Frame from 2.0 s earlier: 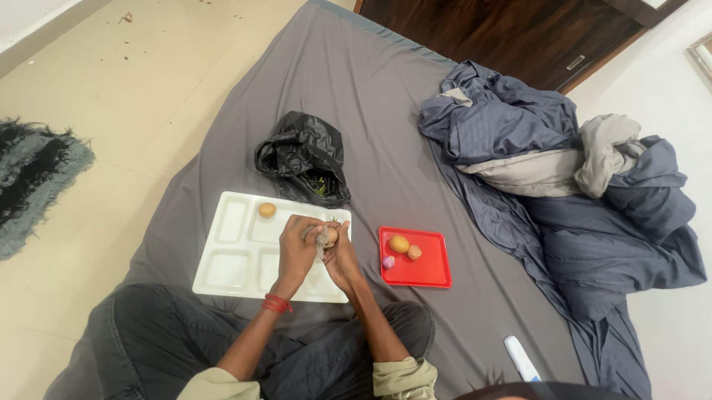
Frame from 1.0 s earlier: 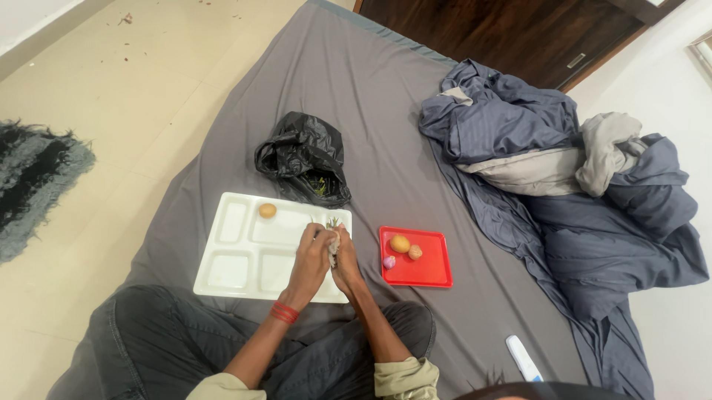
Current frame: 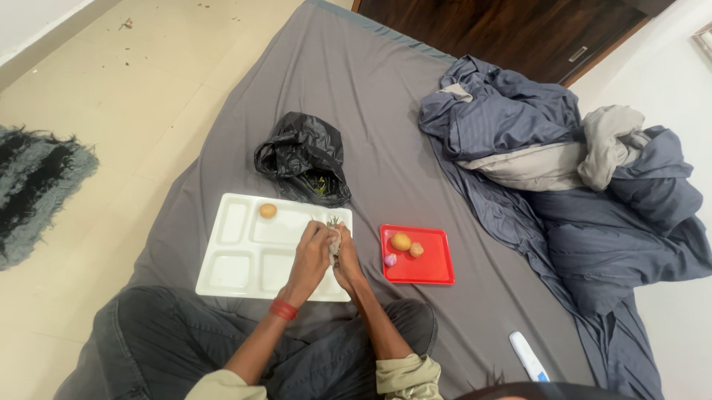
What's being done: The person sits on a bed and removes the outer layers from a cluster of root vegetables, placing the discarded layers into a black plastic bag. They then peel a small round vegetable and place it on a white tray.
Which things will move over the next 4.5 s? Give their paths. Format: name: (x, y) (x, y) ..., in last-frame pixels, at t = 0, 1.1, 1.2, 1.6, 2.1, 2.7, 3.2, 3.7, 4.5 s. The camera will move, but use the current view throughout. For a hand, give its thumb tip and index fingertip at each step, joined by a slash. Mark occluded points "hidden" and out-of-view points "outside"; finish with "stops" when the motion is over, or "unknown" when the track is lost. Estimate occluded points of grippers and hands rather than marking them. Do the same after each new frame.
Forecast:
small brown potato: (335, 238) (340, 241) (339, 241) (337, 237) (333, 244) (326, 248) stops
small grey rag: (334, 249) (338, 250) (337, 249) (334, 244) (329, 254) (321, 254) (308, 245) (321, 257) (321, 259)
left hand: (329, 238)/(335, 236) (333, 238)/(340, 230) (331, 239)/(338, 230) (332, 233)/(338, 227) (323, 243)/(333, 237) (314, 244)/(325, 237) (312, 236)/(317, 232) (315, 247)/(324, 238) (315, 250)/(323, 241)
right hand: (343, 225)/(329, 230) (349, 236)/(337, 235) (350, 234)/(336, 237) (347, 230)/(333, 234) (341, 235)/(330, 236) (335, 241)/(322, 243) (331, 235)/(319, 241) (341, 227)/(326, 236) (337, 235)/(322, 241)

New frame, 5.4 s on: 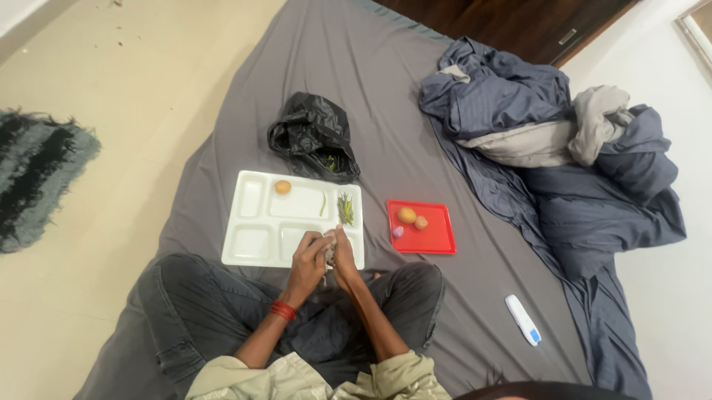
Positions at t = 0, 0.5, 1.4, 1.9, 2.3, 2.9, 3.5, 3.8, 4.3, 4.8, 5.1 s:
small brown potato: (330, 240) (335, 232) (337, 222) (335, 221) (335, 224) (338, 224) stops
small grey rag: (328, 256) (333, 244) (338, 234) (330, 222) (335, 230) (338, 228) (333, 224) (339, 232) stops
left hand: (325, 245)/(331, 238) (326, 241)/(333, 234) (334, 227)/(341, 220) (325, 217)/(334, 209) (327, 223)/(337, 216) (333, 226)/(341, 217) (332, 219)/(339, 213) (334, 224)/(340, 216) (335, 234)/(346, 221) (335, 232)/(345, 222) (334, 227)/(343, 219)
right hand: (340, 227)/(325, 238) (346, 220)/(332, 229) (348, 211)/(334, 218) (351, 211)/(334, 213) (345, 211)/(331, 216) (349, 212)/(333, 221) (350, 210)/(333, 219) (356, 208)/(332, 213) (352, 214)/(335, 218) stops

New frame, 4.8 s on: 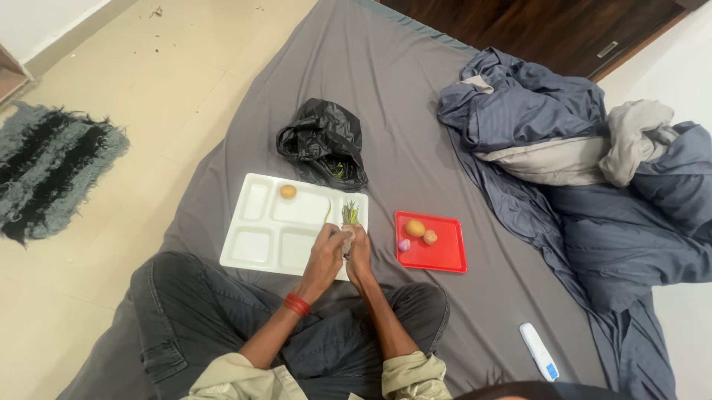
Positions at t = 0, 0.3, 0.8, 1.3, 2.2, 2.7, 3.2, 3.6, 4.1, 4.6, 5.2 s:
small brown potato: (347, 234) (347, 237) (353, 232) (349, 236) (347, 239) (341, 237) (329, 220) (309, 213) (302, 210) (298, 222) (298, 222)
small grey rag: (346, 244) (344, 242) (339, 242) (348, 241) (344, 250) (321, 231) (298, 226) (293, 219) (292, 214) (291, 218) (305, 218)
left hand: (338, 243)/(349, 233) (338, 238)/(348, 230) (337, 233)/(340, 227) (343, 234)/(350, 229) (342, 243)/(345, 240) (322, 227)/(324, 226) (296, 209)/(301, 213) (289, 207)/(293, 206) (286, 204)/(292, 205) (289, 204)/(293, 205) (304, 210)/(310, 204)
right hand: (360, 228)/(344, 230) (357, 227)/(344, 233) (370, 223)/(346, 225) (359, 230)/(343, 235) (356, 230)/(343, 235) (355, 226)/(341, 229) (318, 222)/(326, 212) (306, 220)/(306, 205) (307, 205)/(306, 200) (357, 172)/(348, 159) (338, 128)/(348, 104)

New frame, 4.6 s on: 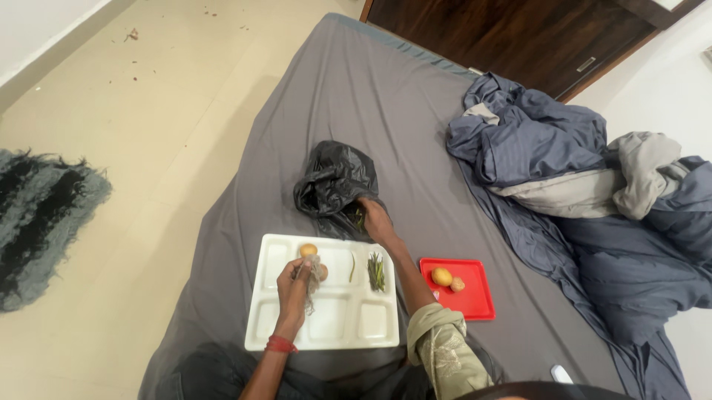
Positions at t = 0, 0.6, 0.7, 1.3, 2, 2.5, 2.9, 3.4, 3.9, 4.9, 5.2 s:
small grey rag: (311, 276) (326, 275) (326, 275) (325, 275) (325, 276) (326, 281) (331, 286) (342, 299) (348, 306) (359, 301) (370, 299)
thin green bean pod: hidden hidden hidden hidden hidden (365, 222) (379, 250) (376, 262) (366, 266) stops
black plastic bag: (337, 188) (343, 185) (342, 186) (338, 189) (337, 185) (345, 200) stops
left hand: (308, 262)/(311, 260) (326, 267)/(329, 258) (325, 267)/(329, 257) (324, 266)/(328, 257) (325, 268)/(328, 257) (326, 274)/(327, 262) (330, 280)/(332, 268) (345, 293)/(347, 283) (350, 300)/(352, 291) (357, 298)/(361, 288) (362, 301)/(373, 291)
right hand: (371, 211)/(360, 198) (356, 175)/(366, 151) (353, 176)/(355, 164) (343, 206)/(343, 202) (346, 209)/(340, 204) (367, 229)/(369, 221) (375, 267)/(368, 250) (377, 289)/(371, 271) (368, 289)/(358, 276) (366, 290)/(356, 272) (370, 293)/(358, 271)

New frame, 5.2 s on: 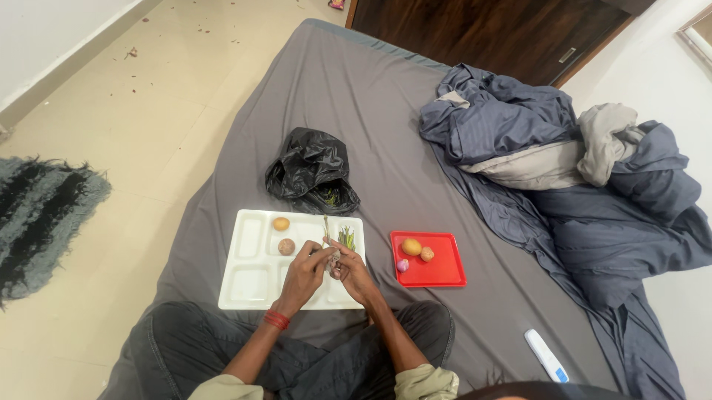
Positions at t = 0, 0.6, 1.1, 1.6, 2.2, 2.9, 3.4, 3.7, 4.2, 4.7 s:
small grey rag: (330, 257) (327, 243) (328, 247) (332, 252) (319, 243) (336, 257) (335, 257) (328, 240) stops
left hand: (324, 259)/(333, 249) (320, 245)/(326, 234) (323, 246)/(326, 236) (328, 253)/(332, 242) (320, 240)/(323, 235) (330, 257)/(338, 246) (330, 256)/(338, 245) (320, 240)/(329, 230) (322, 238)/(329, 229) (327, 237)/(333, 229)

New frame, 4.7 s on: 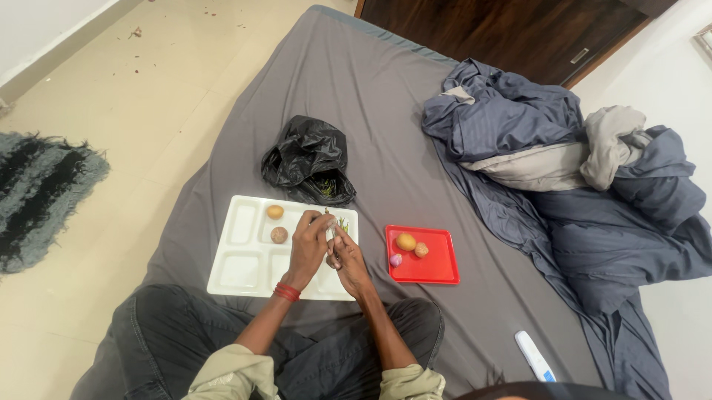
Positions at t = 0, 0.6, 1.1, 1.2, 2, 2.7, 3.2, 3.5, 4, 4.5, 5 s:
small grey rag: (329, 229) (331, 238) (328, 238) (329, 244) (329, 239) (330, 245) (325, 250) (327, 244) (324, 245) (326, 224) (330, 215)
thin green bean pod: (327, 216) (327, 218) (324, 216) (326, 217) (323, 221) (328, 225) (324, 227) (324, 226) (324, 223) (322, 206) (329, 201)
left hand: (324, 225)/(330, 217) (327, 231)/(333, 223) (321, 233)/(330, 224) (324, 235)/(331, 227) (319, 236)/(328, 227) (322, 241)/(332, 232) (319, 244)/(329, 236) (318, 240)/(326, 232) (318, 239)/(327, 230) (319, 222)/(328, 213) (324, 214)/(331, 205)
right hand: (338, 238)/(330, 224) (338, 237)/(328, 224) (335, 238)/(326, 226) (336, 238)/(328, 224) (333, 244)/(328, 234) (334, 251)/(331, 236) (333, 255)/(334, 240) (332, 256)/(332, 242) (332, 253)/(330, 242) (334, 236)/(330, 224) (335, 233)/(330, 219)

